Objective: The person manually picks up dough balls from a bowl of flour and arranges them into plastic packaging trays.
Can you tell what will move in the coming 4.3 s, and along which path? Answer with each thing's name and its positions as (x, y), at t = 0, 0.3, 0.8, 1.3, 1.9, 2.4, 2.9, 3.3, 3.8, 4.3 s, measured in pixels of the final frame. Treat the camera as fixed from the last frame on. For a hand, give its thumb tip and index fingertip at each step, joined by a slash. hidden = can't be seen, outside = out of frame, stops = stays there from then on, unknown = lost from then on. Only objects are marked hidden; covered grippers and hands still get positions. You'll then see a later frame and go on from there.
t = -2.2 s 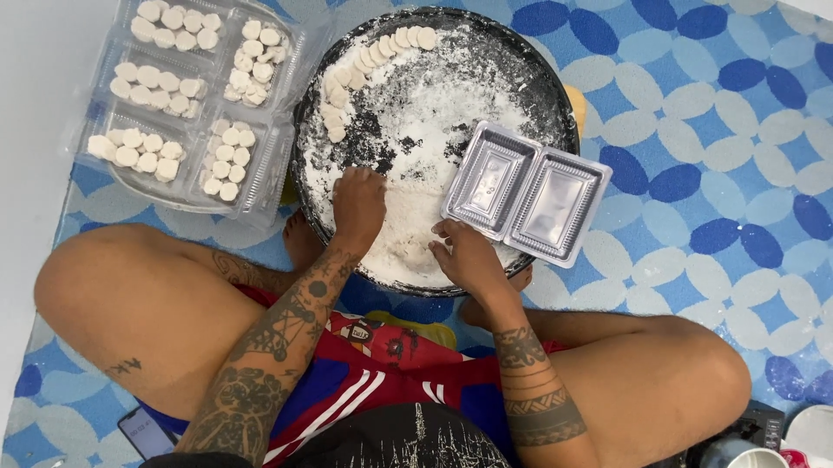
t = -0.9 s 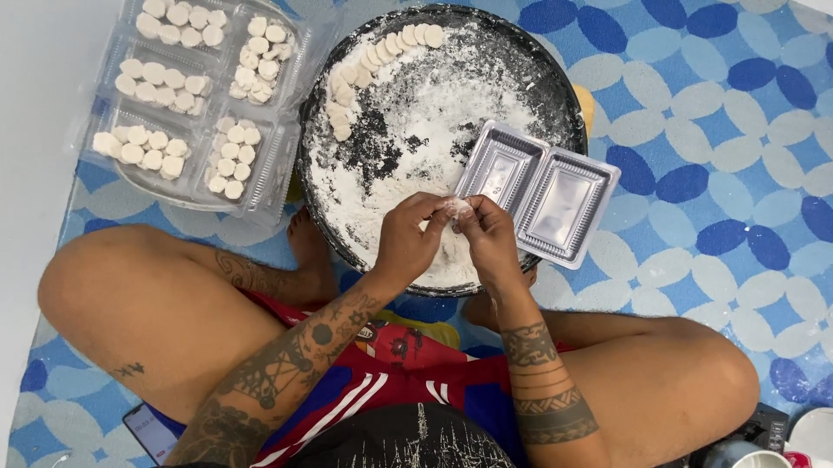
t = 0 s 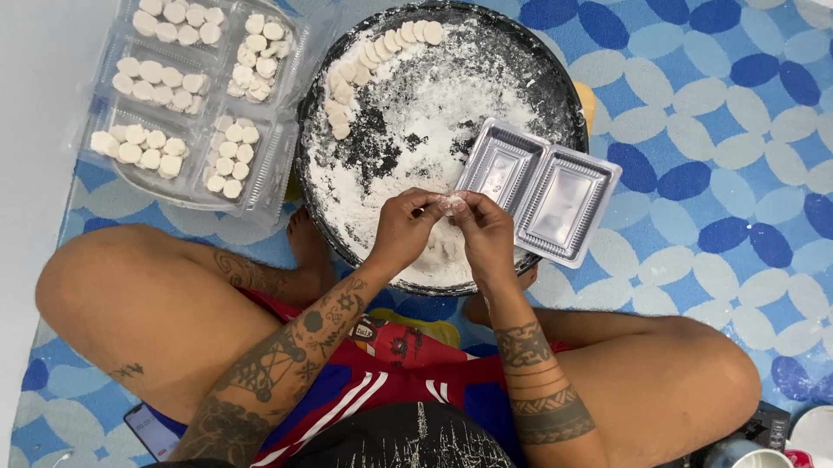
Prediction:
right hand: (455, 203)/(453, 197) (471, 196)/(465, 194) (451, 204)/(452, 204) (462, 203)/(466, 192) (452, 206)/(452, 197) (465, 206)/(456, 219) (455, 204)/(456, 202) (468, 199)/(452, 201) (465, 207)/(462, 209) (464, 198)/(464, 197)

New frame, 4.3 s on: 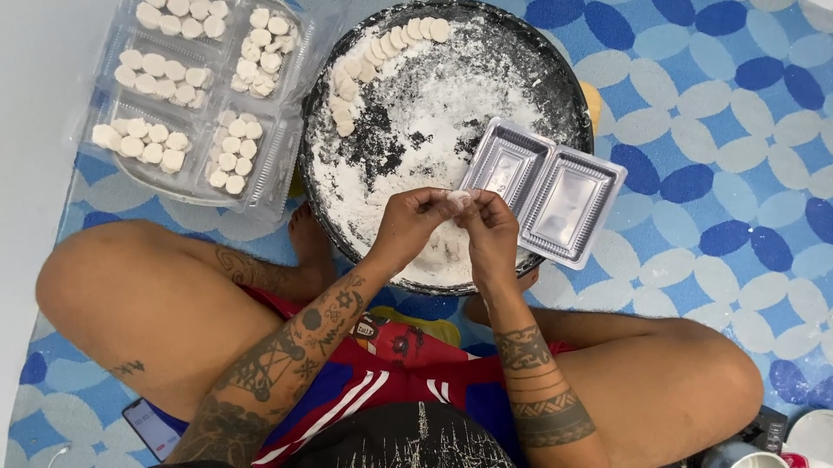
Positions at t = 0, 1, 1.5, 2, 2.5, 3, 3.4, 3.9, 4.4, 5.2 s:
small white dough disc: (458, 199) (398, 164) (376, 153) (355, 142) (334, 132) stops
small white dough disc: hidden hidden hidden hidden (451, 226) (456, 203) (459, 206) (453, 205) (480, 200) (469, 204)
left hand: (457, 206)/(456, 205) (401, 174)/(402, 160) (334, 138)/(338, 139) (346, 143)/(335, 132) (440, 243)/(456, 217) (448, 211)/(456, 197) (451, 197)/(449, 192) (442, 186)/(444, 197) (460, 216)/(469, 164) (451, 212)/(469, 190)
right hand: (466, 197)/(465, 195) (461, 209)/(456, 198) (457, 218)/(452, 212) (448, 262)/(451, 239) (460, 231)/(454, 222) (464, 201)/(453, 203) (468, 197)/(462, 199) (452, 209)/(452, 204) (479, 197)/(476, 197) (470, 202)/(471, 197)

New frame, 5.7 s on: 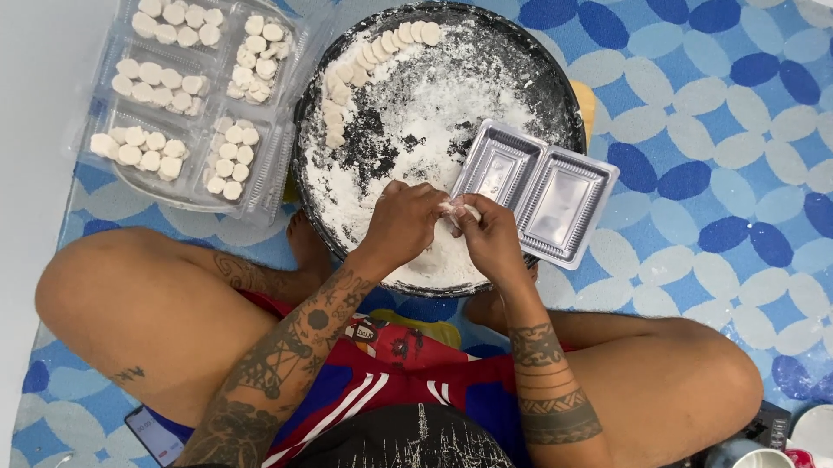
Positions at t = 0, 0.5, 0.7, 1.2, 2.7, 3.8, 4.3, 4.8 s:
small white dough disc: (458, 209) (447, 212) (415, 176) (410, 208) (458, 206) (451, 207) (455, 201) (420, 196)
left hand: (437, 208)/(448, 206) (440, 212)/(444, 212) (413, 181)/(416, 171) (412, 215)/(415, 210) (450, 209)/(456, 207) (442, 206)/(447, 207) (446, 205)/(448, 171) (427, 199)/(425, 192)
right hand: (459, 208)/(452, 207) (460, 229)/(453, 214) (453, 238)/(442, 231) (465, 259)/(453, 254) (473, 198)/(462, 209) (455, 212)/(456, 204) (462, 203)/(475, 189) (467, 208)/(469, 194)

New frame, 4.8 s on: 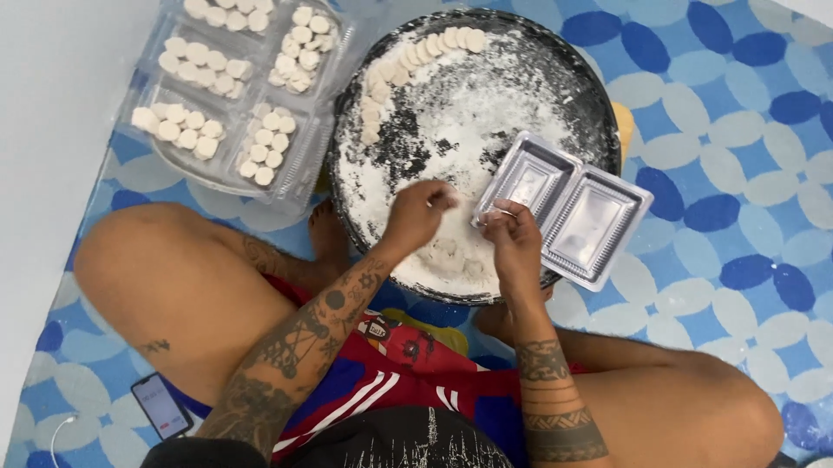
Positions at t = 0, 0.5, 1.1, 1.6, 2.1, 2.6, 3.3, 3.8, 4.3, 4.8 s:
small white dough disc: (450, 199) (376, 147) hidden hidden (361, 141) stops
small white dough disc: hidden hidden hidden hidden (470, 245) (487, 219) (486, 225) (491, 217) (489, 229) hidden
left hand: (454, 203)/(451, 196) (374, 144)/(373, 137) (361, 142)/(356, 132) (362, 149)/(354, 138) (441, 206)/(446, 186) (475, 228)/(488, 206) (474, 218)/(478, 226) (476, 225)/(496, 210) (460, 222)/(470, 232) (433, 193)/(454, 182)
right hand: (494, 215)/(497, 202) (470, 232)/(472, 221) (460, 241)/(463, 231) (465, 265)/(472, 243) (469, 252)/(475, 238) (485, 226)/(492, 211) (488, 223)/(481, 214) (485, 220)/(495, 207) (480, 231)/(478, 226) (482, 269)/(485, 244)

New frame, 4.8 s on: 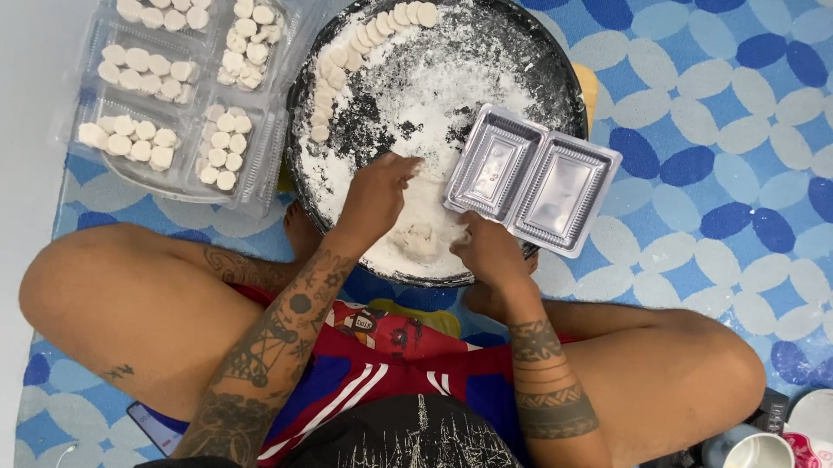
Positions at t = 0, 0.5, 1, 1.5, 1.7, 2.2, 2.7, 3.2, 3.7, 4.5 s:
small white dough disc: hidden hidden hidden (446, 188) (451, 199) (459, 200) (456, 199) (448, 191) (458, 193) (452, 196)
left hand: (400, 178)/(421, 165) (402, 200)/(399, 200) (413, 201)/(404, 189) (441, 194)/(439, 189) (448, 201)/(436, 188) (450, 202)/(463, 189) (448, 200)/(449, 195) (439, 191)/(444, 195) (455, 198)/(450, 196) (443, 199)/(447, 199)
right hand: (460, 251)/(462, 225) (450, 243)/(458, 224) (444, 230)/(450, 218) (450, 196)/(451, 188) (453, 201)/(448, 198) (462, 200)/(452, 210) (460, 199)/(459, 207) (442, 198)/(448, 190) (463, 189)/(458, 191) (457, 197)/(457, 207)

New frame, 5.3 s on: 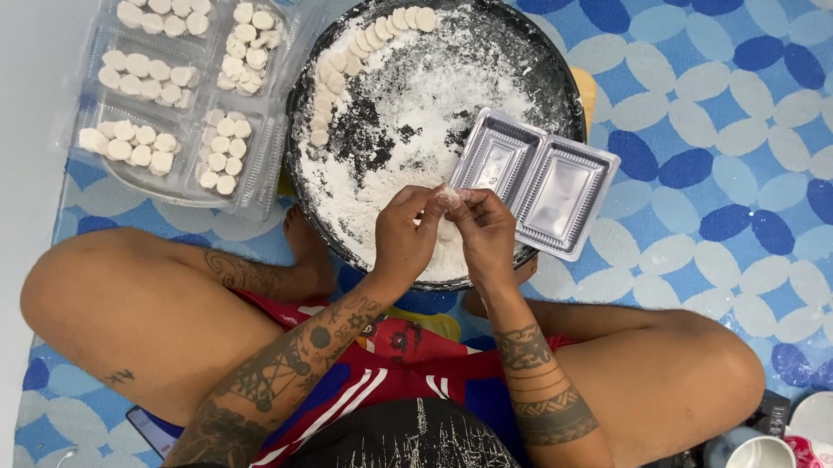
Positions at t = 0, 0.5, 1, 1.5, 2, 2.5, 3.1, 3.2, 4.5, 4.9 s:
small white dough disc: (448, 196) (445, 200) (452, 190) (457, 197) (454, 200) (446, 193) (450, 196) (434, 187) (319, 146) (319, 146)
left hand: (443, 198)/(447, 189) (439, 193)/(441, 201) (451, 206)/(447, 195) (451, 204)/(453, 203) (442, 201)/(445, 201) (437, 191)/(440, 193) (444, 203)/(443, 194) (425, 190)/(431, 183) (385, 173)/(384, 157) (440, 237)/(457, 217)
right hand: (450, 198)/(455, 197) (440, 207)/(456, 179) (463, 192)/(463, 194) (463, 196)/(462, 198) (455, 200)/(451, 203) (454, 199)/(463, 184) (445, 205)/(461, 190) (439, 208)/(452, 191) (446, 244)/(451, 222) (445, 233)/(458, 217)

